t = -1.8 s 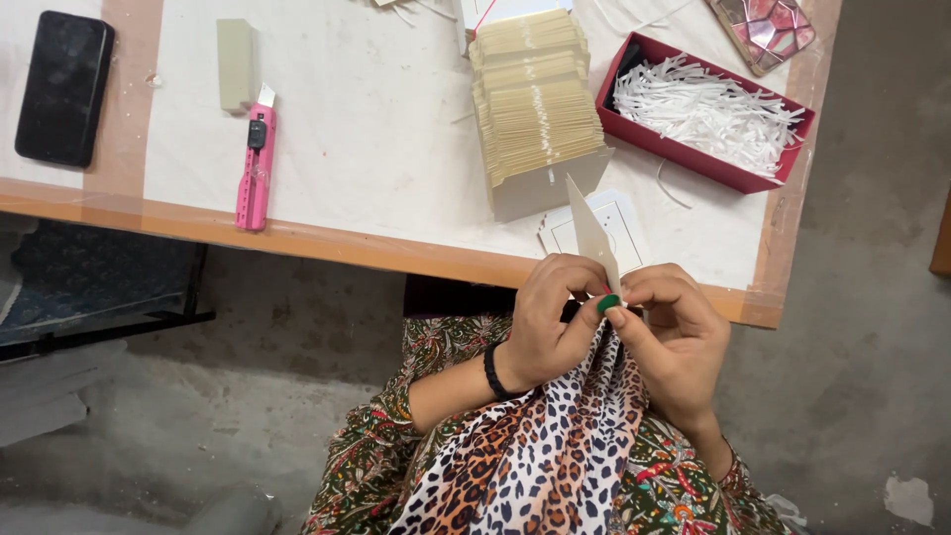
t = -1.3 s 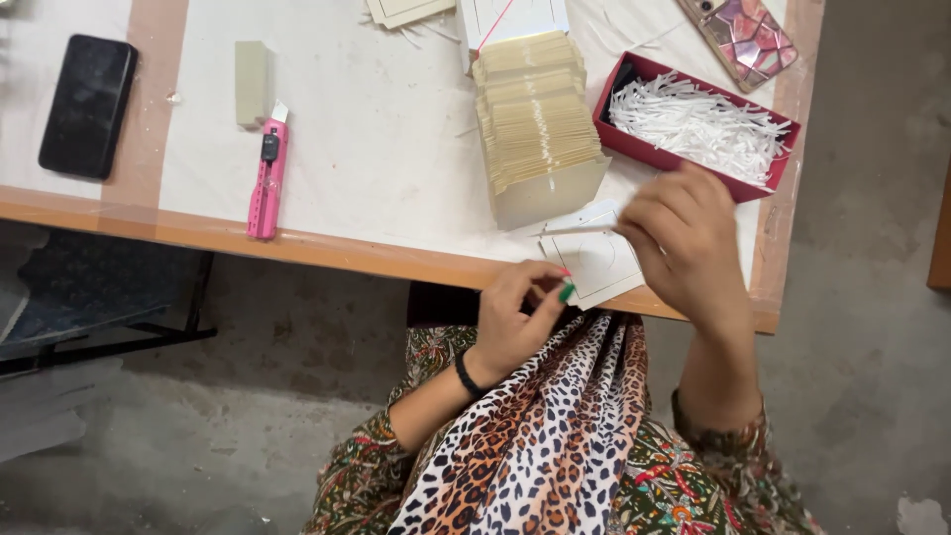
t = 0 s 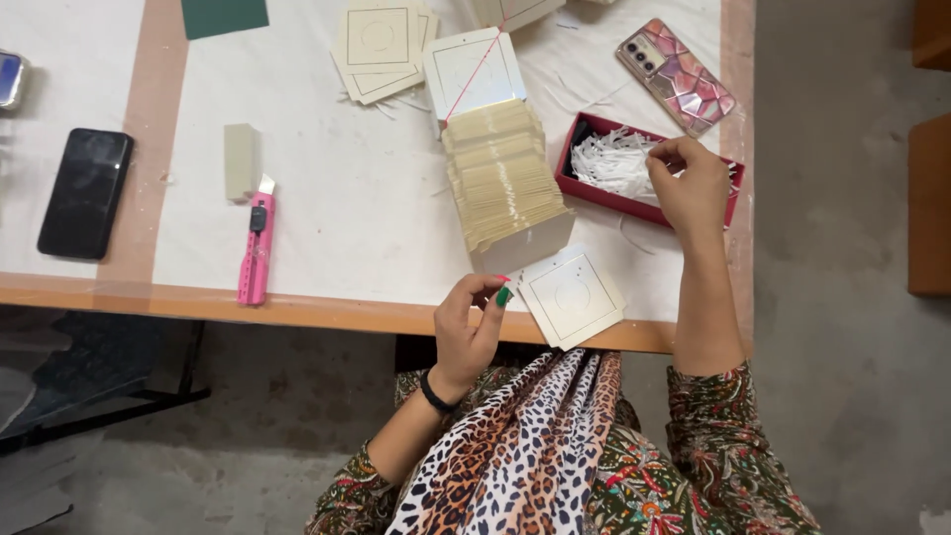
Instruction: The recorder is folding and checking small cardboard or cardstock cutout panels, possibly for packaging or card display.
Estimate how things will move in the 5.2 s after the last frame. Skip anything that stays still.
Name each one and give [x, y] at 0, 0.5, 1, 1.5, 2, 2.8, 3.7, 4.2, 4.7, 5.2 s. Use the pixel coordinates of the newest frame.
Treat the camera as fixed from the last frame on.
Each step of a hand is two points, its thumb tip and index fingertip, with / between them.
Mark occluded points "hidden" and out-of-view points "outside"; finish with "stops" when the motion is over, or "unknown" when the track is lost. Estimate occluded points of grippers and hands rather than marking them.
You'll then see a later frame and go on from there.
cream cardstock panel: [571, 297] [571, 297] [571, 297] [571, 297] [571, 297] [571, 297] [577, 294] [570, 308] [581, 316] [559, 312]
short white string: [649, 159] [664, 174] [600, 319] [582, 312] [584, 313] [581, 304] [589, 300] [605, 287] [602, 308] [566, 320]
left hand: [502, 294]/[499, 283] [518, 301]/[516, 290] [579, 330]/[596, 326] [581, 327]/[581, 296] [566, 318]/[573, 305] [558, 335]/[534, 274] [566, 332]/[553, 275] [566, 338]/[554, 285] [551, 317]/[571, 295] [553, 323]/[552, 310]
right hand: [653, 161]/[656, 152] [663, 172]/[666, 166] [617, 298]/[607, 293] [589, 319]/[588, 307] [570, 331]/[576, 303] [587, 307]/[593, 303] [589, 308]/[594, 304] [603, 296]/[608, 293] [609, 314]/[614, 310] [566, 320]/[569, 312]

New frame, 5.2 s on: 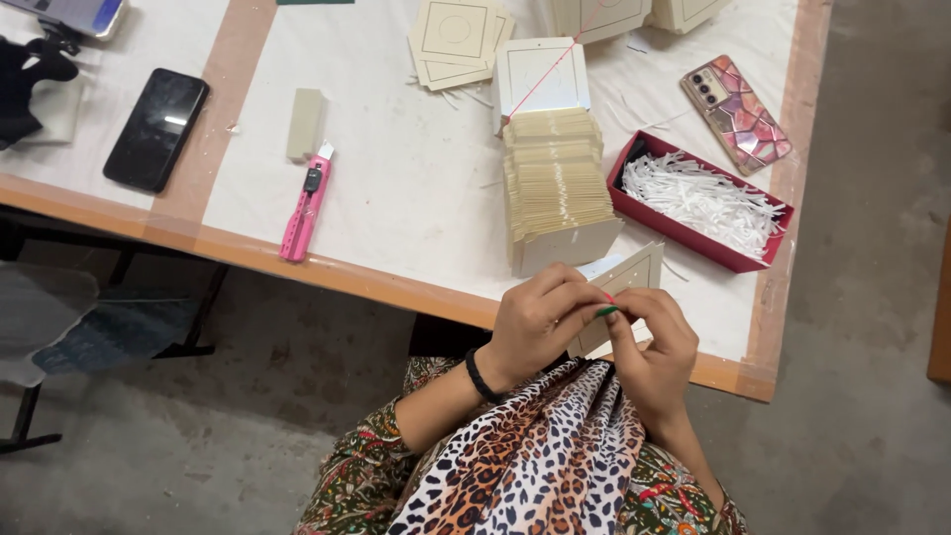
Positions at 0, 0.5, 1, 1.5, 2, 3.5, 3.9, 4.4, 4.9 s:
cream cardstock panel: [618, 291] [648, 295] [653, 305] [653, 287] [637, 242] [649, 283] [658, 279] [647, 266] [615, 256]
short white string: [612, 308] [639, 314] [643, 312] [648, 315] [653, 318] [616, 333] [611, 322] [623, 309] [624, 311]
left hand: [601, 308]/[603, 294] [605, 319]/[614, 294] [609, 322]/[626, 306] [612, 328]/[636, 310] [644, 334]/[645, 303] [602, 324]/[625, 323] [597, 312]/[627, 294] [605, 307]/[624, 301] [608, 306]/[603, 301]
right hand: [610, 310]/[615, 302] [643, 318]/[641, 312] [653, 316]/[653, 317] [654, 314]/[650, 309] [662, 318]/[658, 308] [628, 336]/[629, 331] [619, 322]/[627, 315] [635, 303]/[635, 303] [609, 321]/[624, 305]

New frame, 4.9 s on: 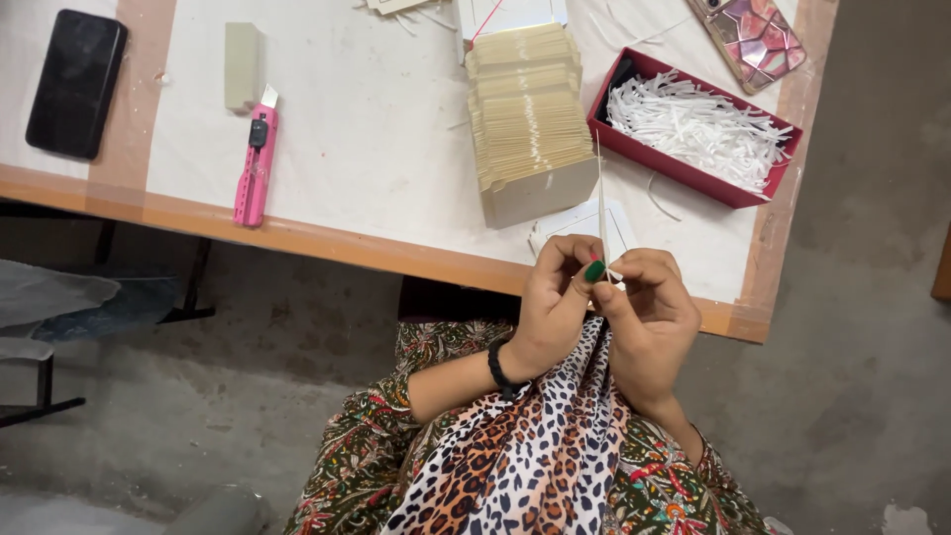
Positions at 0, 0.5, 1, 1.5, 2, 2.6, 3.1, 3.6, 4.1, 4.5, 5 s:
cream cardstock panel: [602, 215] [588, 211] [582, 216] [561, 208] [553, 201] stops
short white string: hidden hidden hidden hidden hidden [687, 108] [657, 197] [650, 276] [637, 272] [627, 271] [624, 270]
left hand: [596, 270]/[590, 264] [589, 271]/[586, 265] [594, 277]/[591, 267] [572, 272]/[576, 266] [526, 226]/[460, 182] [511, 227]/[438, 188] [575, 234]/[588, 223] [641, 291]/[649, 280] [625, 285]/[620, 219] [617, 278]/[607, 219] [611, 271]/[592, 225]
right hand: [596, 287]/[612, 269] [600, 286]/[608, 269] [612, 280]/[620, 269] [586, 196]/[593, 189] [611, 194]/[624, 155] [684, 114]/[689, 113] [673, 189]/[670, 199] [644, 282]/[645, 276] [612, 299]/[626, 273] [618, 285]/[619, 276] [629, 267]/[633, 266]

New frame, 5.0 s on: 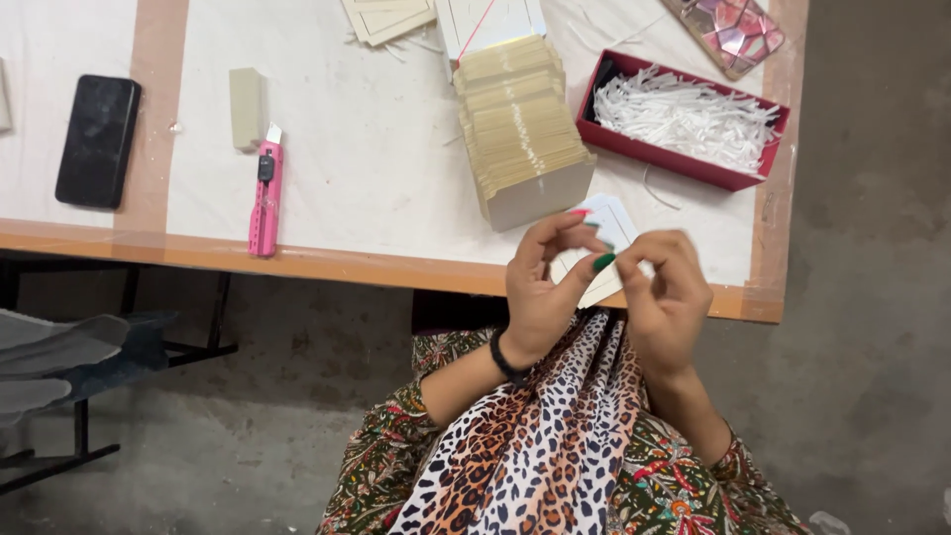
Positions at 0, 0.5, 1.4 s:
left hand: [603, 261]/[581, 217] [584, 295]/[568, 233] [590, 301]/[564, 233]
right hand: [621, 256]/[626, 255] [593, 237]/[596, 228] [611, 231]/[615, 226]

